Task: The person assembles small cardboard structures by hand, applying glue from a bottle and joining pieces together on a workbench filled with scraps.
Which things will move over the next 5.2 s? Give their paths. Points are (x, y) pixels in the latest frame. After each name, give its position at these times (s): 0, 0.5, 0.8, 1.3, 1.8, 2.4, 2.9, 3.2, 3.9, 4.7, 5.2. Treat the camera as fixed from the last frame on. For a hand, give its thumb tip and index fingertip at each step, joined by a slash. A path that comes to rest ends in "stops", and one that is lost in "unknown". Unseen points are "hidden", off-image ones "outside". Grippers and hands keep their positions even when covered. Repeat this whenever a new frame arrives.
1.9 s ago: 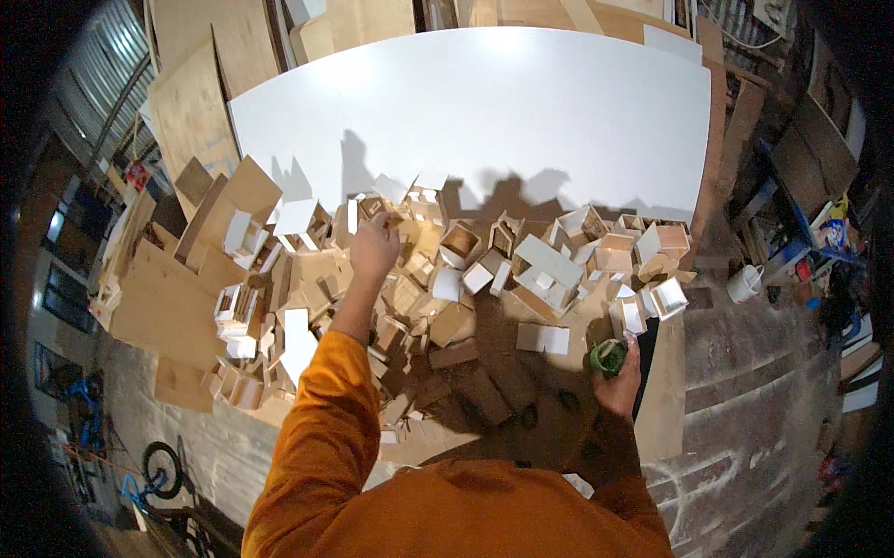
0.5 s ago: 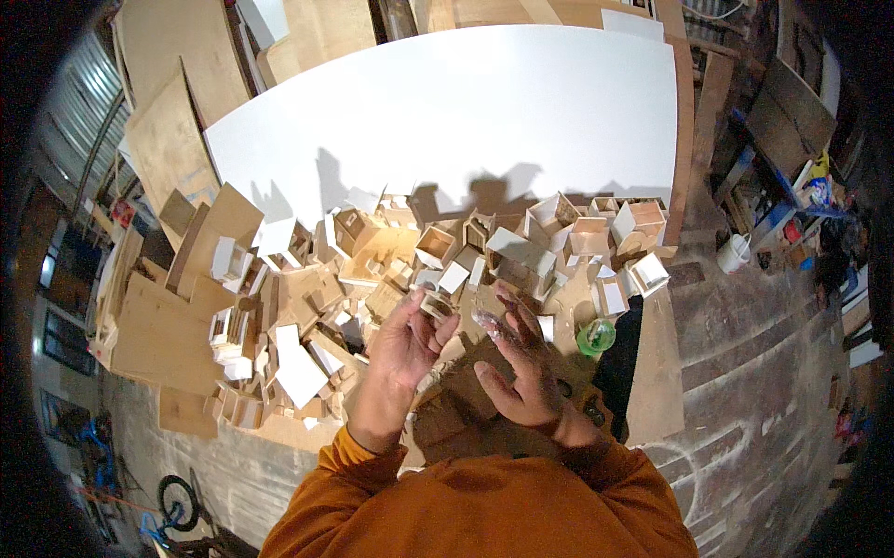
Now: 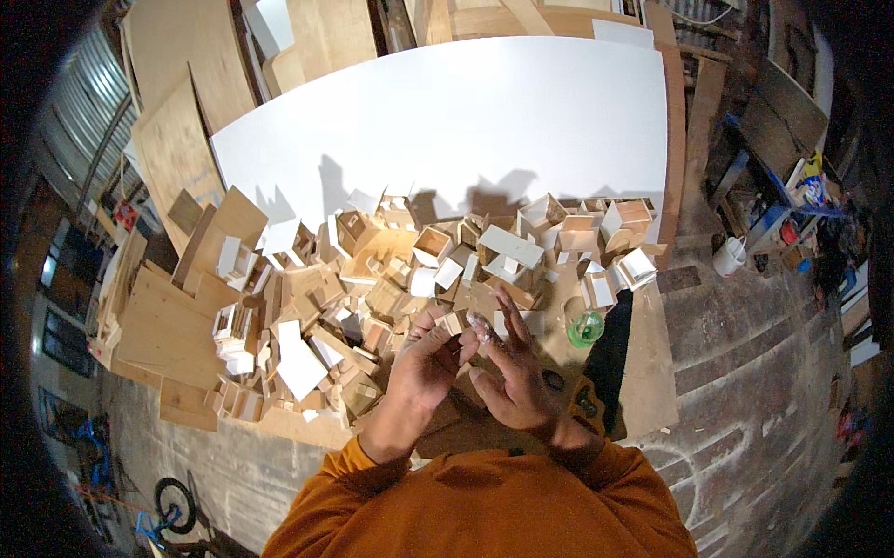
tiny wooden chair-like model: (450, 325) (450, 334) (453, 338) (453, 341) (448, 345) (444, 340) (380, 279) (363, 243) (387, 239) (393, 239) (396, 242)
left hand: (443, 324)/(447, 310) (440, 333)/(443, 319) (442, 337)/(443, 326) (443, 337)/(443, 332) (444, 341)/(433, 333) (435, 338)/(436, 328) (378, 278)/(375, 271) (365, 246)/(361, 238) (389, 244)/(393, 237) (397, 249)/(397, 225) (401, 255)/(393, 226)
right hand: (479, 367)/(472, 316) (501, 364)/(486, 327) (505, 364)/(481, 330) (491, 372)/(471, 337) (484, 375)/(475, 331) (486, 374)/(470, 332) (516, 360)/(508, 329) (542, 363)/(545, 336) (560, 372)/(564, 345) stops

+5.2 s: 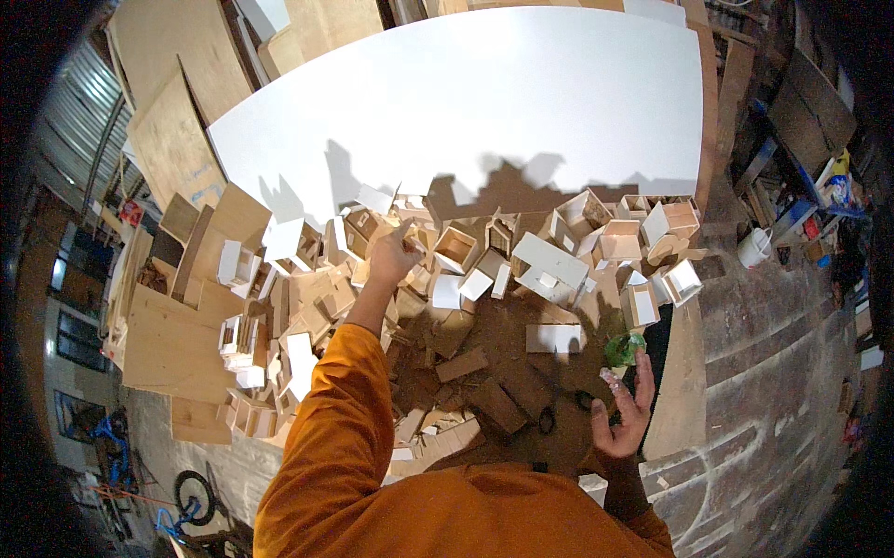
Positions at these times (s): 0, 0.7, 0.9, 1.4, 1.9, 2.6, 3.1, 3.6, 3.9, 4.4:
tiny wooden chair-like model: (413, 241) (414, 242) (413, 242) hidden hidden (388, 269) stops
small tan bench-like model: hidden hidden hidden hidden (411, 262) (489, 374) (503, 410) (497, 428) (496, 434) (503, 430)
left hand: (419, 255)/(410, 222) (418, 253)/(410, 242) (419, 253)/(409, 243) (419, 249)/(407, 241) (421, 278)/(416, 272) (478, 386)/(479, 376) (492, 425)/(486, 397) (497, 444)/(499, 423) (505, 450)/(503, 432) (513, 439)/(507, 428)
right hand: (602, 399)/(607, 371) (602, 396)/(608, 367) (601, 396)/(608, 368) (603, 398)/(609, 370) (600, 399)/(605, 372) (518, 419)/(545, 360) (514, 425)/(538, 362) (513, 435)/(522, 373) (520, 434)/(517, 381) (532, 434)/(540, 378)

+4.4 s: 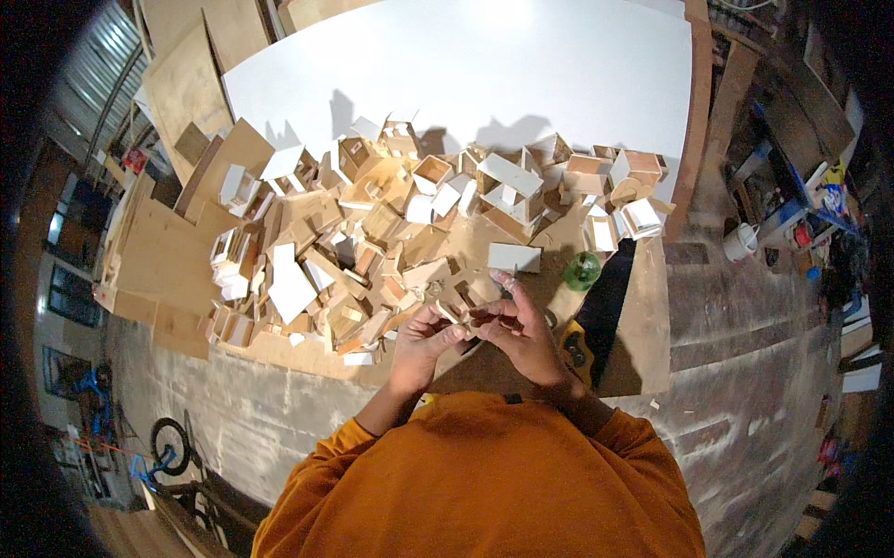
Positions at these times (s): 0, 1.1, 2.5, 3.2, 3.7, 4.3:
small tan bench-like model: (454, 317) (422, 331) (375, 365) (371, 367) (371, 368) (357, 369)
dark reddish-brown sanding block: hidden (458, 322) (458, 322) (458, 322) (458, 318) (515, 339)
left hand: (463, 328)/(459, 318) (431, 346)/(428, 328) (385, 376)/(379, 361) (381, 375)/(376, 361) (379, 377)/(376, 364) (365, 378)/(364, 365)
right hand: (482, 328)/(493, 275) (485, 339)/(489, 291) (442, 287)/(432, 250) (453, 286)/(447, 242) (463, 324)/(458, 267) (522, 353)/(530, 283)

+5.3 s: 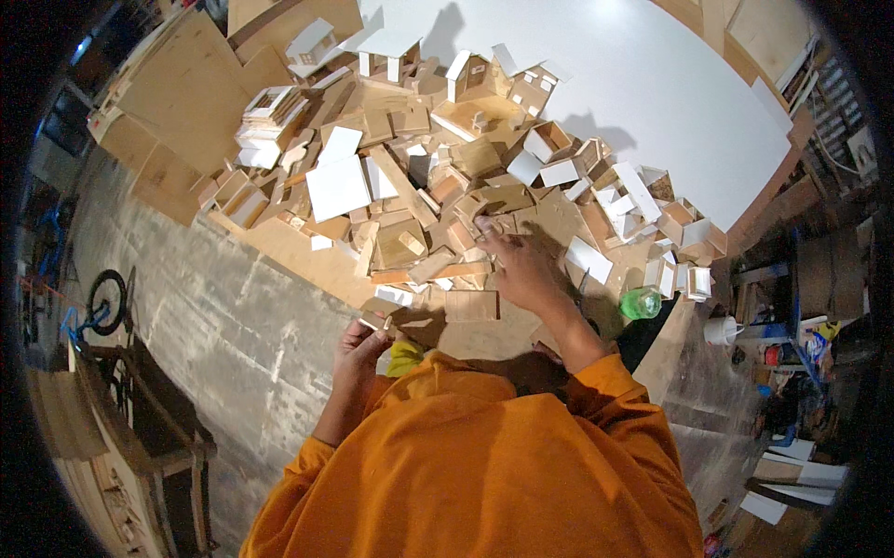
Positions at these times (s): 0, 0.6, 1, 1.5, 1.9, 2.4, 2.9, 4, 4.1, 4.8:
small tan bench-like model: (376, 322) (364, 326) (359, 335) (364, 332) (366, 332) (369, 328) (372, 325) (408, 306) (408, 306) (381, 315)
left hand: (381, 332)/(381, 317) (369, 332)/(369, 319) (365, 342)/(364, 330) (373, 339)/(370, 327) (373, 338)/(371, 325) (377, 335)/(374, 323) (380, 333)/(378, 321) (415, 320)/(415, 308) (414, 320)/(415, 309) (391, 327)/(383, 311)
right hand: (509, 264)/(492, 218) (479, 276)/(478, 232) (479, 259)/(478, 217) (471, 264)/(467, 221) (475, 264)/(457, 226) (451, 277)/(438, 236) (436, 270)/(429, 223) (434, 260)/(435, 212) (433, 260)/(436, 211) (419, 255)/(418, 200)

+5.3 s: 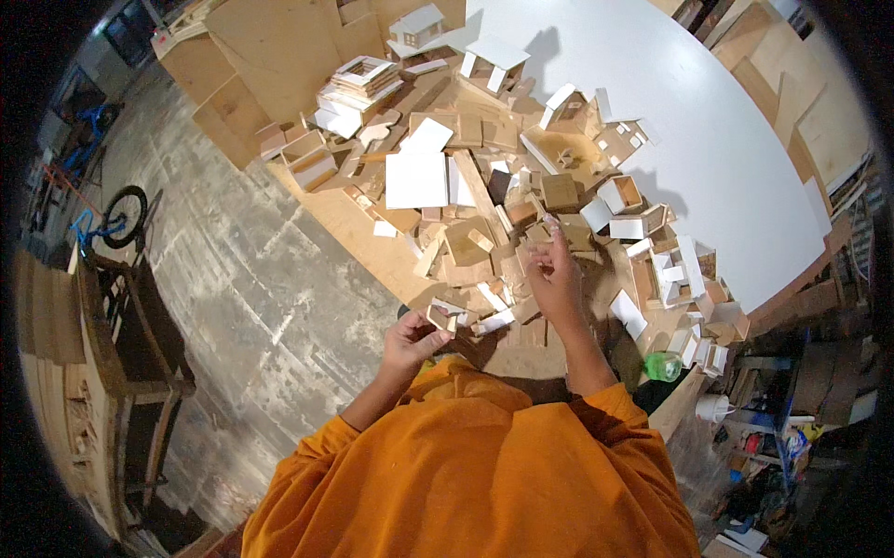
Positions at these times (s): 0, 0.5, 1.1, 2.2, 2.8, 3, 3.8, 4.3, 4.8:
small tan bench-like model: (443, 318) (448, 319) (460, 322) (461, 320) (437, 317) (427, 313) (425, 313) (459, 319) (467, 328)
left hand: (446, 335)/(446, 315) (454, 327)/(455, 316) (464, 340)/(462, 314) (463, 337)/(454, 308) (439, 329)/(441, 311) (430, 321)/(434, 304) (428, 324)/(432, 306) (462, 335)/(467, 313) (464, 343)/(458, 307)
right hand: (531, 263)/(550, 218) (475, 329)/(491, 280) (486, 330)/(480, 296) (475, 335)/(484, 279) (527, 313)/(543, 263) (546, 310)/(556, 262) (498, 287)/(505, 249) (488, 321)/(493, 270) (481, 329)/(486, 274)

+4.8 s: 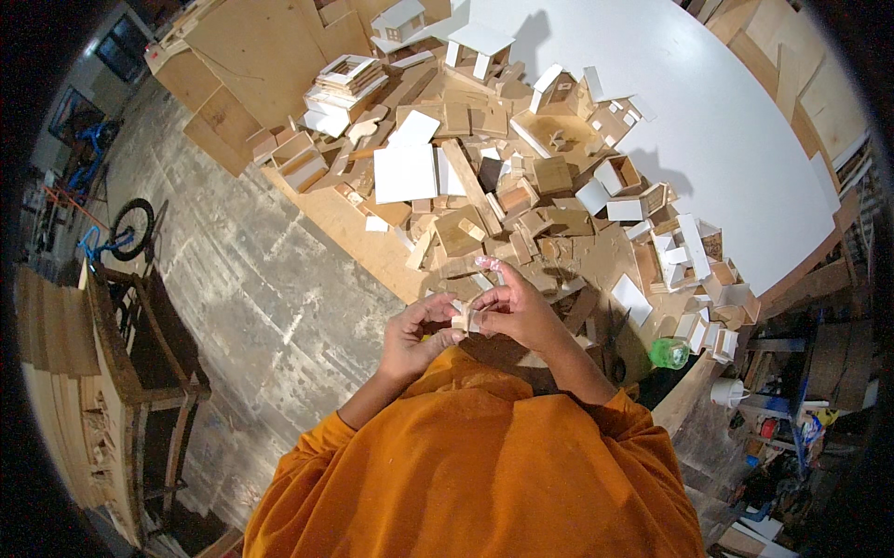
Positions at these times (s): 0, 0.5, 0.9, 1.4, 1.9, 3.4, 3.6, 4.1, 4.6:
small tan bench-like model: (461, 319) (453, 322) (448, 335) (445, 330) (458, 323) (457, 320) (453, 322) (460, 307) (474, 308)
small white cardboard scrap: hidden hidden hidden hidden hidden hidden hidden (538, 255) (493, 306)
left hand: (458, 335)/(452, 298) (450, 333)/(448, 308) (448, 339)/(449, 319) (441, 334)/(443, 318) (451, 326)/(458, 310) (450, 324)/(457, 306) (445, 325)/(453, 307) (456, 315)/(460, 294) (470, 320)/(471, 295)
right hand: (475, 320)/(479, 264) (501, 311)/(506, 258) (546, 251)/(553, 211) (552, 247)/(565, 212) (570, 262)/(575, 229) (563, 232)/(566, 197) (562, 239)/(562, 201) (547, 251)/(556, 218) (502, 303)/(505, 260)

